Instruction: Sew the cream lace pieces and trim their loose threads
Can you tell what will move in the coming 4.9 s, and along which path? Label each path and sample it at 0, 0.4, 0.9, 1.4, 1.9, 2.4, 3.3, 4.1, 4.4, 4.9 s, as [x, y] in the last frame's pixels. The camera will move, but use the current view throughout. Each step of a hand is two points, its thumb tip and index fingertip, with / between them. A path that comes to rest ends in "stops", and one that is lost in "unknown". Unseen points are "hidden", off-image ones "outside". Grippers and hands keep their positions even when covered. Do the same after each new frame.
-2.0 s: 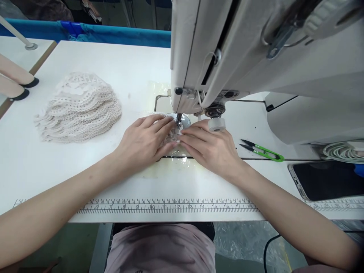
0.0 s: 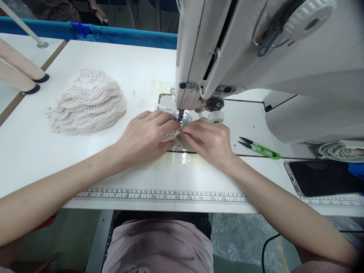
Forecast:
cream lace piece: [169, 129] [171, 122] [166, 116] [167, 118] [166, 116] [166, 114] stops
right hand: [185, 131]/[182, 134] [186, 134]/[183, 129] [185, 136]/[183, 139] [186, 143]/[183, 140] [186, 142]/[183, 139] [186, 139]/[183, 133] [186, 139]/[183, 132] [196, 130]/[183, 130] [196, 130]/[184, 130] [198, 129]/[186, 127]

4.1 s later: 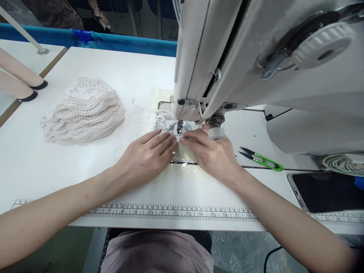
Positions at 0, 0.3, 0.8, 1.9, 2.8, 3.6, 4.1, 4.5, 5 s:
cream lace piece: [164, 124] [164, 124] [164, 122] [169, 153] outside outside outside outside outside
left hand: [174, 153]/[180, 143] [174, 154]/[178, 143] [175, 152]/[178, 138] [162, 147]/[164, 153] outside/[100, 270] [66, 266]/[73, 269] [106, 262]/[109, 244] [101, 245]/[96, 238] [121, 267]/[118, 247]
right hand: [195, 141]/[182, 140] [195, 140]/[182, 140] [198, 139]/[185, 137] [178, 163]/[171, 144] outside unknown

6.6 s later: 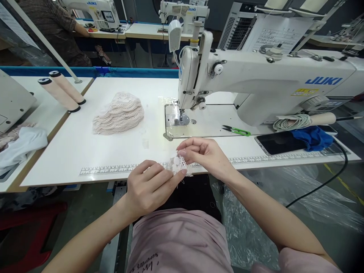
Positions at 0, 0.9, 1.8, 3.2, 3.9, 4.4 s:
cream lace piece: [177, 165] [175, 162] [174, 179] [170, 187] [175, 190] [173, 191]
green thread snips: [237, 130] [237, 130] [237, 130] [237, 130] [237, 130] [226, 131]
left hand: [176, 174]/[184, 173] [173, 174]/[182, 172] [181, 167]/[183, 157] [160, 180]/[166, 177] [173, 182]/[175, 185] [171, 183]/[175, 181]
right hand: [178, 152]/[177, 151] [177, 149]/[176, 149] [177, 160]/[170, 157] [183, 177]/[181, 168] [205, 149]/[201, 144] [231, 135]/[221, 129]

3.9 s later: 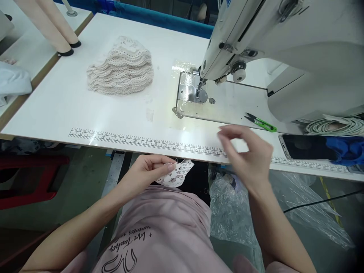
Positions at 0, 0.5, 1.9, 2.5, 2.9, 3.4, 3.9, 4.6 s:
cream lace piece: [175, 174] [174, 174] [167, 176] [172, 177] [171, 177] [175, 180] [173, 175] [174, 176]
green thread snips: [261, 123] [249, 120] [201, 172] [195, 169] [201, 169] [198, 166] [199, 171] [193, 172]
left hand: [175, 165]/[176, 167] [173, 165]/[177, 164] [176, 166]/[179, 168] [180, 168]/[183, 171] [179, 167]/[181, 170] [185, 173]/[181, 180] [179, 166]/[181, 173] [180, 169]/[181, 178]
right hand: [223, 136]/[219, 128] [255, 125]/[244, 116] [185, 177]/[176, 167] [184, 171]/[174, 165] [183, 175]/[182, 169] [196, 160]/[187, 164] [192, 176]/[180, 156] [189, 176]/[176, 161]

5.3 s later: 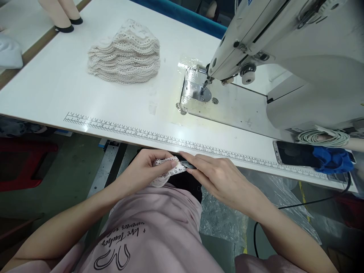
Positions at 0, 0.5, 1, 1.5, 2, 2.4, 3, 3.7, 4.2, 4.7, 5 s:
green thread snips: [191, 165] [191, 164] [190, 165] [191, 165] [191, 166] [190, 166] [190, 166] [191, 164] [203, 167] [207, 162] [209, 163]
left hand: [181, 161]/[176, 172] [180, 159]/[174, 173] [180, 159]/[173, 173] [180, 159]/[176, 171] [180, 159]/[175, 171] [181, 160]/[177, 171] [181, 160]/[176, 171] [182, 159]/[177, 170] [183, 162]/[180, 170] [186, 167]/[182, 174] [183, 162]/[180, 167]
right hand: [190, 169]/[179, 152] [191, 167]/[180, 151] [189, 168]/[180, 152] [190, 168]/[181, 151] [190, 168]/[180, 150] [189, 168]/[180, 149] [189, 168]/[181, 151] [192, 167]/[182, 149] [190, 169]/[180, 153] [194, 160]/[192, 162] [195, 163]/[191, 158]

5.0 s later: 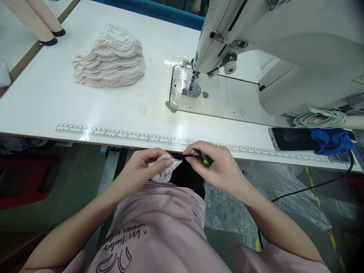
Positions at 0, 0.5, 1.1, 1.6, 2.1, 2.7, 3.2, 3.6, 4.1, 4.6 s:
cream lace piece: [166, 169] [166, 172] [164, 170] [165, 170] [166, 170] [166, 169] [169, 169] [173, 174] stops
green thread snips: [201, 158] [195, 158] [190, 162] [191, 162] [195, 162] [194, 159] [197, 159] [215, 161] [209, 165] [269, 169]
left hand: [175, 159]/[173, 165] [175, 161]/[175, 165] [173, 158]/[175, 162] [174, 158]/[178, 160] [174, 157]/[174, 166] [176, 158]/[175, 164] [180, 160]/[175, 167] [181, 165]/[179, 170] [179, 168]/[176, 163] [179, 165]/[173, 172]
right hand: [187, 159]/[183, 155] [180, 160]/[177, 149] [185, 163]/[175, 145] [184, 163]/[176, 145] [183, 164]/[176, 146] [182, 157]/[179, 160] [185, 152]/[185, 157] [202, 157]/[198, 158] [195, 162]/[194, 172] [241, 157]/[236, 160]

